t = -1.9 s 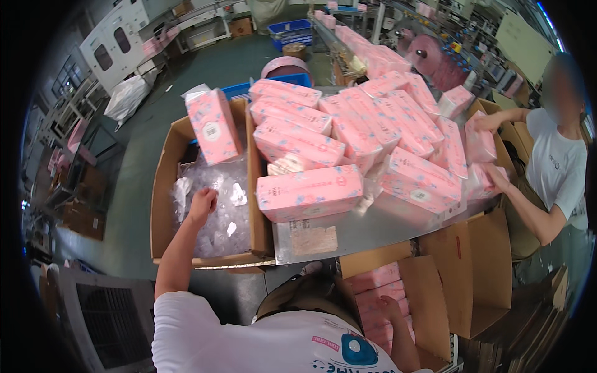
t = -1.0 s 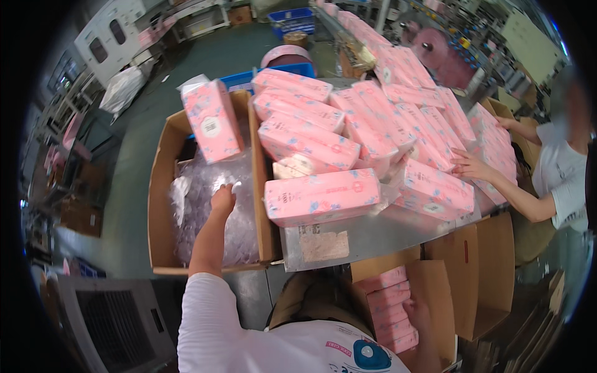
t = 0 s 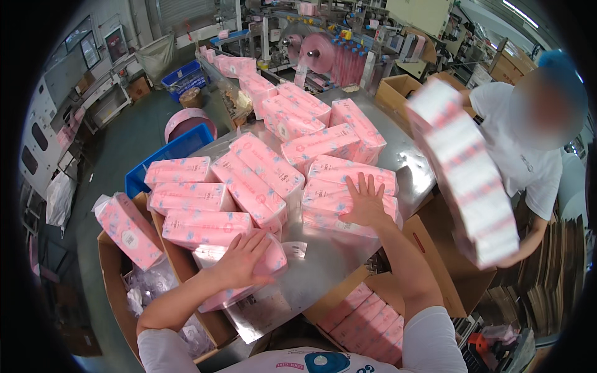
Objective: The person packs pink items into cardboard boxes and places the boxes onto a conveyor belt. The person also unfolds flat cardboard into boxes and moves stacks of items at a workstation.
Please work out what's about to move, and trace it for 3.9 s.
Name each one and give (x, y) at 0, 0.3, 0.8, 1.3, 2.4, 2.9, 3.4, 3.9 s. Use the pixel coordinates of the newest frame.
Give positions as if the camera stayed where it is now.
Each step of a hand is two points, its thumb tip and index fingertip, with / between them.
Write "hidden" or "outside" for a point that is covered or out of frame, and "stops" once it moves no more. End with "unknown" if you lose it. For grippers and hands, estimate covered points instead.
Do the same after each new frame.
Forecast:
row of pink tissue packs: (334, 168) (326, 154) (332, 147) (329, 151) (433, 276) (397, 338) (389, 331) (387, 333)
left hand: (271, 273)/(269, 233) (278, 163)/(272, 143) (309, 137)/(309, 127) (294, 133)/(291, 120) (349, 222)/(351, 217) (351, 321)/(357, 305) (384, 320)/(396, 302) (366, 308)/(371, 295)
right hand: (343, 220)/(351, 180) (347, 206)/(368, 176) (366, 177)/(390, 156) (372, 158)/(402, 151) (473, 343)/(467, 333) outside/(422, 368) (399, 351)/(416, 343) (397, 331)/(412, 319)

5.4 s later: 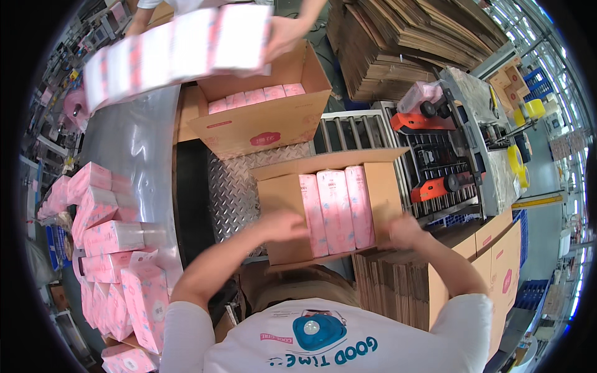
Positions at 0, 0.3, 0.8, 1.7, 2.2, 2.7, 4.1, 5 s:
brown cardboard box: (331, 210) (333, 207) (366, 160) (440, 153) (440, 153) (440, 153) hidden hidden
brown cardboard box: (499, 275) (499, 275) (499, 275) (508, 287) (483, 292) (394, 294) (268, 243) (276, 206)
left hand: (303, 230)/(298, 214) (269, 168)/(258, 159) (305, 183)/(278, 175) (307, 238)/(297, 234) (258, 244)/(253, 242) (245, 246)/(210, 196) (258, 294)/(254, 284) (253, 233)/(232, 206)
right hand: (378, 247)/(382, 221) (374, 220)/(407, 213) (377, 163)/(391, 146) (454, 260)/(467, 245) (503, 316)/(506, 318) unknown

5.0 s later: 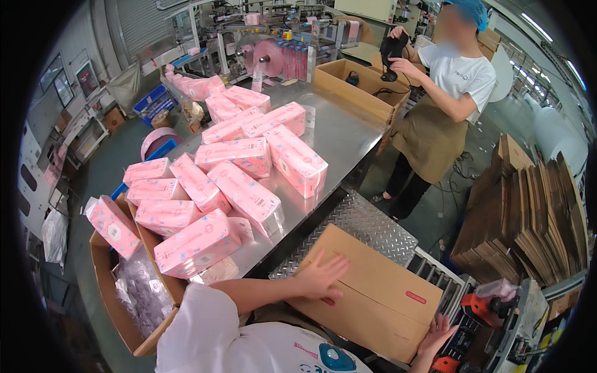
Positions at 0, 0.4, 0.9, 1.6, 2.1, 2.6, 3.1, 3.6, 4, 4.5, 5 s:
brown cardboard box: (366, 291) (387, 301) (384, 297) (335, 277) stops
row of pink tissue packs: (244, 186) (244, 186) (244, 186) (232, 187) (266, 174) (282, 147) (294, 137) (264, 150) (279, 141) (294, 152) (371, 278)
left hand: (339, 293)/(346, 265) (328, 261)/(329, 257) (313, 279)/(312, 272) (212, 257)/(201, 222) (271, 213)/(285, 204) (279, 148)/(293, 129) (288, 118)/(283, 102) (251, 159)/(253, 138) (240, 151)/(236, 142) (251, 137)/(257, 151) (298, 265)/(307, 260)
right hand: (456, 325)/(445, 316) (462, 327)/(448, 320) (451, 330)/(466, 327) (296, 194)/(306, 160) (321, 169)/(336, 141) (310, 172)/(343, 154) (318, 147)/(346, 134) (272, 200)/(282, 165) (326, 166)/(342, 155) (367, 160)/(358, 169) (389, 345)/(397, 337)

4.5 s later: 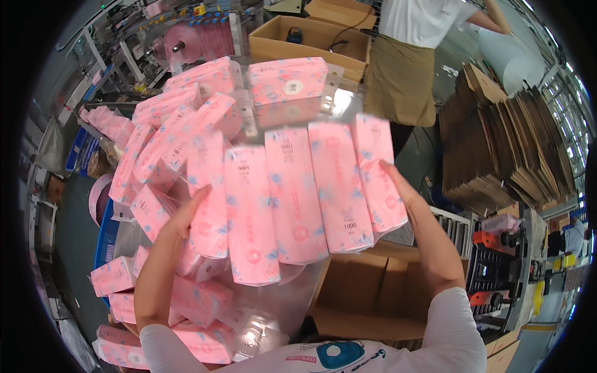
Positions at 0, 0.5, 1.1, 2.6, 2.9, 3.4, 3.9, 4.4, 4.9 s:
row of pink tissue packs: (294, 196) (408, 282) (378, 281) (372, 284) stops
row of pink tissue packs: hidden hidden hidden (220, 227) (222, 235) (225, 245) (243, 278) (240, 272) (234, 275)
left hand: (209, 186)/(223, 194) (346, 304)/(347, 290) (361, 282)/(364, 257) (226, 270)/(221, 232) (222, 285)/(192, 263) (245, 331)/(210, 321) (273, 352)/(242, 332) (195, 359)/(179, 359) (243, 365)/(241, 357)
right hand: (382, 161)/(365, 169) (445, 318)/(445, 306) (388, 276)/(402, 261) (253, 178)/(245, 141) (257, 215)/(238, 181) (229, 194)/(220, 159) (277, 255)/(254, 222) (269, 250)/(259, 214) (266, 248)/(257, 217)

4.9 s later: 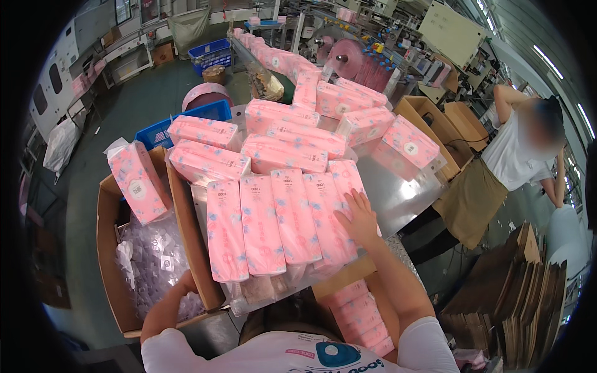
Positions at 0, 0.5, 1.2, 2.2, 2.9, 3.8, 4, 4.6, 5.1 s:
brown cardboard box: (368, 303) (368, 303) (368, 303) (368, 303) (368, 303) (388, 348) (390, 351) (402, 347) (438, 371)
row of pink tissue packs: (287, 219) (290, 218) (290, 218) (358, 253) (406, 338) (437, 353) (437, 353) hidden hidden
left hand: (204, 286)/(207, 281) (278, 265)/(280, 264) (229, 237)/(231, 241) (273, 239)/(276, 232) (363, 317)/(387, 300) (367, 322)/(370, 302) (372, 341)/(386, 329) (377, 326)/(379, 305) (438, 356)/(438, 340)
right hand: (338, 216)/(349, 195) (348, 274)/(347, 255) (380, 336)/(379, 334) (438, 269)/(431, 268) (386, 357)/(410, 357) outside outside outside outside

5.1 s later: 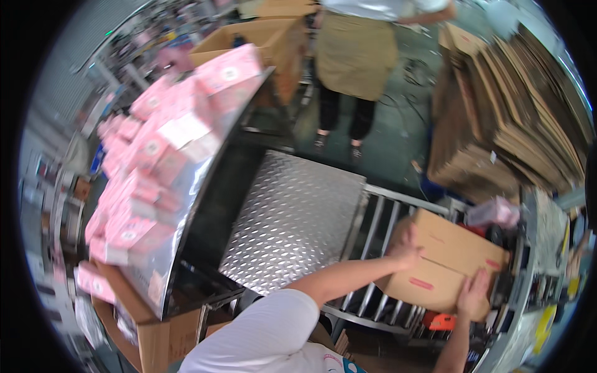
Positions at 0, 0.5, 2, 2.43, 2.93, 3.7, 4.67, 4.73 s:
brown cardboard box: (446, 266) (453, 277) hidden hidden hidden hidden hidden hidden
brown cardboard box: hidden hidden (294, 237) (313, 214) (283, 247) (264, 241) (287, 268) (279, 272)
left hand: (425, 250)/(412, 227) (215, 223)/(212, 209) (227, 230)/(217, 208) (224, 272)/(219, 264) (239, 220)/(233, 191) (209, 215)/(206, 188) (202, 254)/(212, 253) (204, 264)/(215, 264)
right hand: (470, 283)/(485, 274) outside (449, 289)/(470, 279) (425, 251)/(440, 260) (325, 309)/(363, 272) (333, 280)/(326, 273) (391, 277)/(389, 267) (381, 270)/(387, 256)

